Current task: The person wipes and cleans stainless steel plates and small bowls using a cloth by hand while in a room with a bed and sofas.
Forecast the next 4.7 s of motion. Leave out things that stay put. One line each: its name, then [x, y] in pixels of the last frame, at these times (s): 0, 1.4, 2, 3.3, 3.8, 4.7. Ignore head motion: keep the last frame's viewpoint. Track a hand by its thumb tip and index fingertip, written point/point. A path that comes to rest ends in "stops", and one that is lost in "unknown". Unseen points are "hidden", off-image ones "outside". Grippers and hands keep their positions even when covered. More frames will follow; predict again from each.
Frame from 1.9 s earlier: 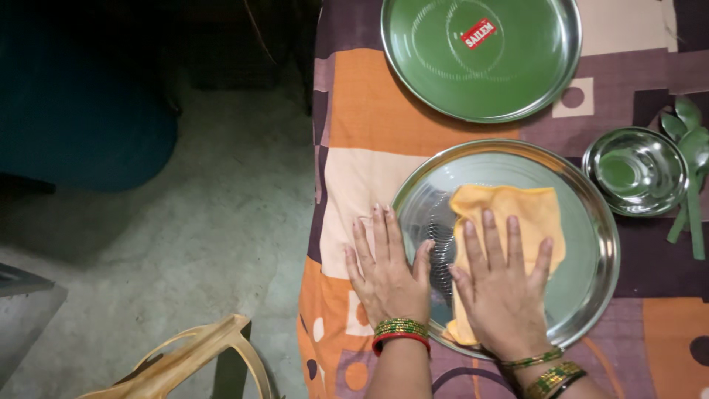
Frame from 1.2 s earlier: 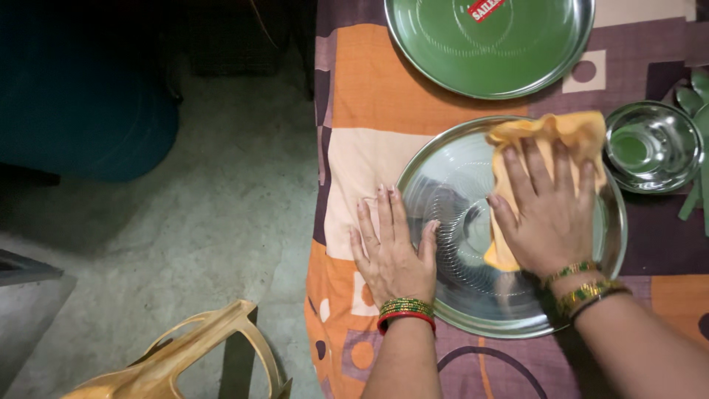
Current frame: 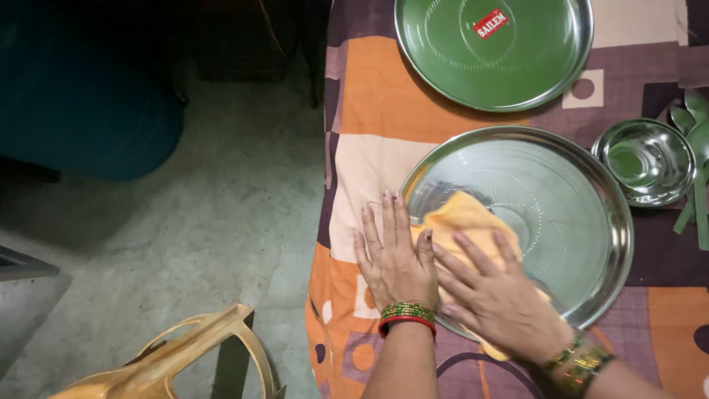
large round steel plate: [516, 235] [533, 230] [536, 234] [703, 258] [638, 164] hidden
orange cloth: [474, 253] [479, 216] [582, 238] outside [682, 247] hidden
left hand: [426, 227]/[395, 193] [440, 221]/[407, 187] [460, 230]/[411, 191] [690, 279]/[688, 245] [331, 154]/[368, 165] unknown
right hand: [443, 306]/[428, 262] [452, 257]/[441, 215] [517, 249]/[549, 202] outside outside/[545, 263] unknown

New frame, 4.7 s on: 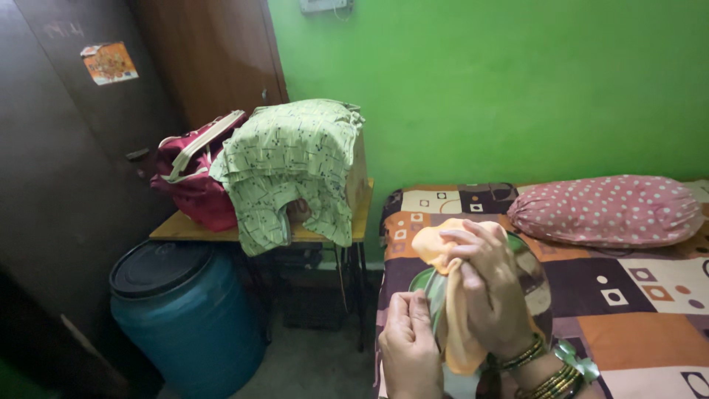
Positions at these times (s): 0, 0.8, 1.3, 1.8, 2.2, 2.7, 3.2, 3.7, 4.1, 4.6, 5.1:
large round steel plate: [487, 310] [487, 306] [468, 293] [491, 290] [496, 295] [488, 288] [498, 291] [499, 299] [487, 287] [506, 280] [537, 299]
orange cloth: [456, 283] [504, 281] [496, 276] [546, 264] [541, 273] [520, 272] [547, 266] [532, 282] [524, 276] [563, 270] [601, 297]
left hand: [417, 291]/[423, 304] [482, 335]/[453, 304] [477, 325]/[454, 300] [475, 316]/[458, 298] [499, 350]/[489, 314] [499, 337]/[487, 321] [497, 341]/[491, 303] [499, 356]/[487, 313] [497, 338]/[485, 329] [495, 338]/[473, 344] [516, 374]/[503, 359]
right hand: [471, 265]/[450, 256] [519, 219]/[518, 229] [506, 220]/[501, 222] [578, 214]/[561, 224] [566, 206]/[560, 219] [538, 213]/[536, 215] [572, 209]/[559, 226] [547, 211]/[545, 222] [538, 218]/[535, 219] [595, 220]/[568, 226] [631, 248]/[608, 249]

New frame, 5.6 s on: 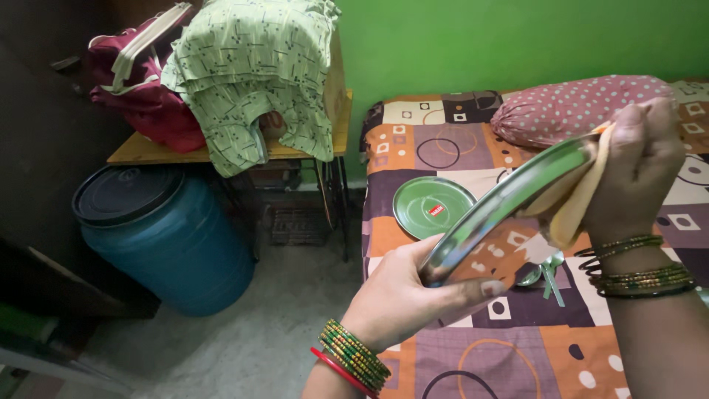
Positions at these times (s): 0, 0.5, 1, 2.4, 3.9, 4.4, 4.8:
large round steel plate: [512, 213] [518, 219] [511, 208] [522, 211] [450, 218] [439, 233] [444, 225]
orange cloth: [583, 191] [576, 199] [572, 195] [583, 191] [475, 195] [451, 195] [458, 185]
left hand: [497, 293]/[481, 273] [499, 282]/[480, 285] [494, 275]/[490, 256] [511, 271]/[498, 266] [389, 204]/[401, 255] [405, 212]/[422, 256] [426, 216]/[433, 262]
right hand: [637, 116]/[617, 149] [624, 131]/[604, 155] [609, 143]/[578, 148] [621, 135]/[587, 144] [472, 184]/[487, 147] [437, 198]/[438, 167] [458, 179]/[455, 155]

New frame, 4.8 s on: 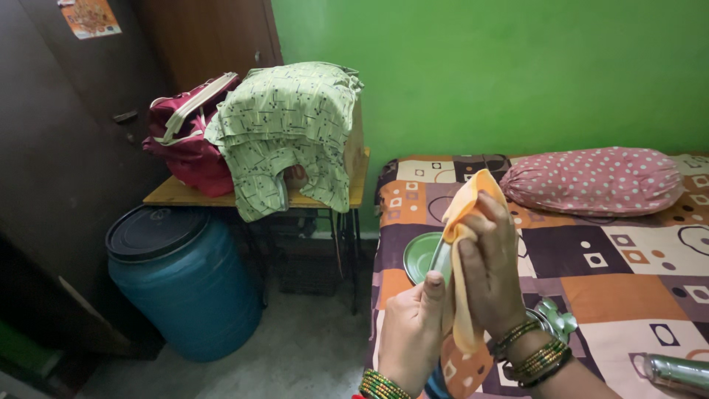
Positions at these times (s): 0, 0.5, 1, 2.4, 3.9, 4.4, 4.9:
large round steel plate: [452, 283] [481, 281] [499, 243] [414, 269] [440, 283] [448, 276] [440, 279]
orange cloth: [465, 246] [523, 258] [505, 300] [512, 309] [450, 241] [433, 248] [441, 247]
left hand: [435, 273]/[442, 319] [456, 294]/[450, 328] [482, 291]/[483, 284] [348, 293]/[366, 280] [375, 284]/[377, 248] [391, 272]/[380, 237] [381, 266]/[373, 232]
right hand: [465, 240]/[462, 218] [543, 216]/[531, 212] [479, 269]/[489, 259] [494, 258]/[486, 268] [436, 242]/[446, 210] [417, 262]/[423, 217] [430, 255]/[432, 218]

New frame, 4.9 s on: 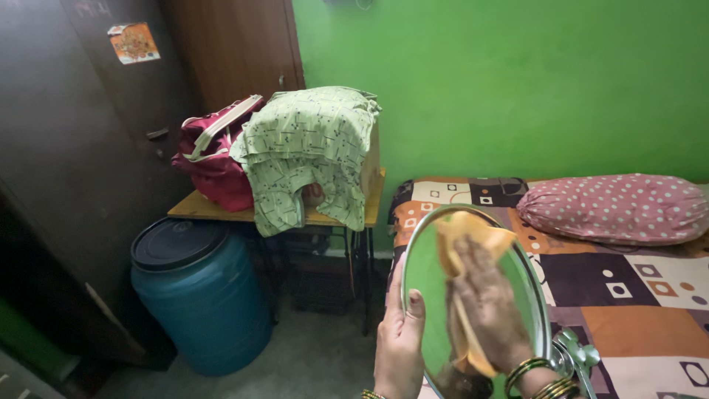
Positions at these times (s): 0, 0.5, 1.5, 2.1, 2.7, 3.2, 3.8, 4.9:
large round steel plate: [474, 305] [478, 306] [466, 295] [470, 297] [478, 304] [483, 305] [491, 313] [497, 319]
orange cloth: [471, 272] [439, 273] [446, 283] [444, 283] [493, 276] [454, 277] [462, 277] [526, 293]
left hand: [413, 287]/[403, 252] [421, 291]/[408, 258] [405, 284]/[395, 250] [408, 286]/[401, 250] [420, 294]/[412, 260] [423, 295]/[411, 260] [439, 303]/[425, 267] [474, 318]/[455, 266]
right hand: [459, 279]/[461, 242] [419, 311]/[419, 265] [439, 301]/[431, 263] [428, 313]/[427, 266] [473, 275]/[478, 238] [439, 287]/[440, 242] [439, 304]/[451, 251] [534, 247]/[537, 246]

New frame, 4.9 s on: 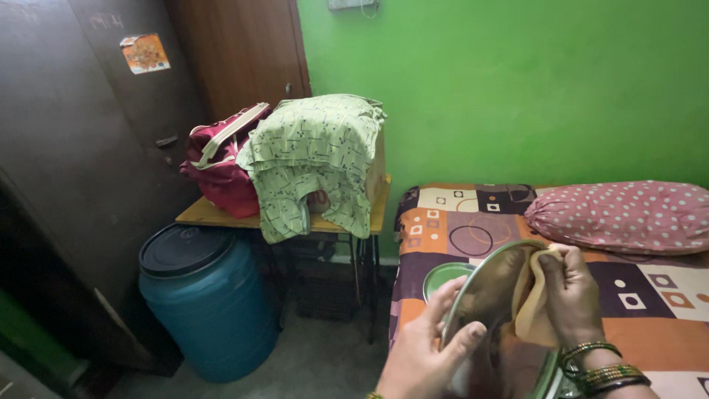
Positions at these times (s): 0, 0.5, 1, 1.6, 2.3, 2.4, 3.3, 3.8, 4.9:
large round steel plate: [505, 327] [491, 338] [479, 328] [477, 342] [479, 321] [482, 320] [473, 319] [476, 327] [478, 314]
orange cloth: [536, 301] [493, 301] [520, 303] [493, 291] [523, 311] [530, 305] [520, 301] [515, 293] [528, 313]
left hand: [480, 325]/[461, 273] [459, 298]/[454, 265] [447, 312]/[456, 278] [470, 311]/[450, 273] [443, 298]/[441, 270] [444, 300]/[445, 270] [440, 292]/[440, 269] [467, 304]/[446, 263] [429, 284]/[430, 260]
right hand: [543, 255]/[546, 255] [484, 278]/[487, 259] [533, 263]/[531, 261] [487, 279]/[487, 262] [539, 265]/[533, 266] [542, 261]/[539, 263] [536, 255]/[531, 257] [523, 262]/[523, 248] [548, 269]/[537, 274]

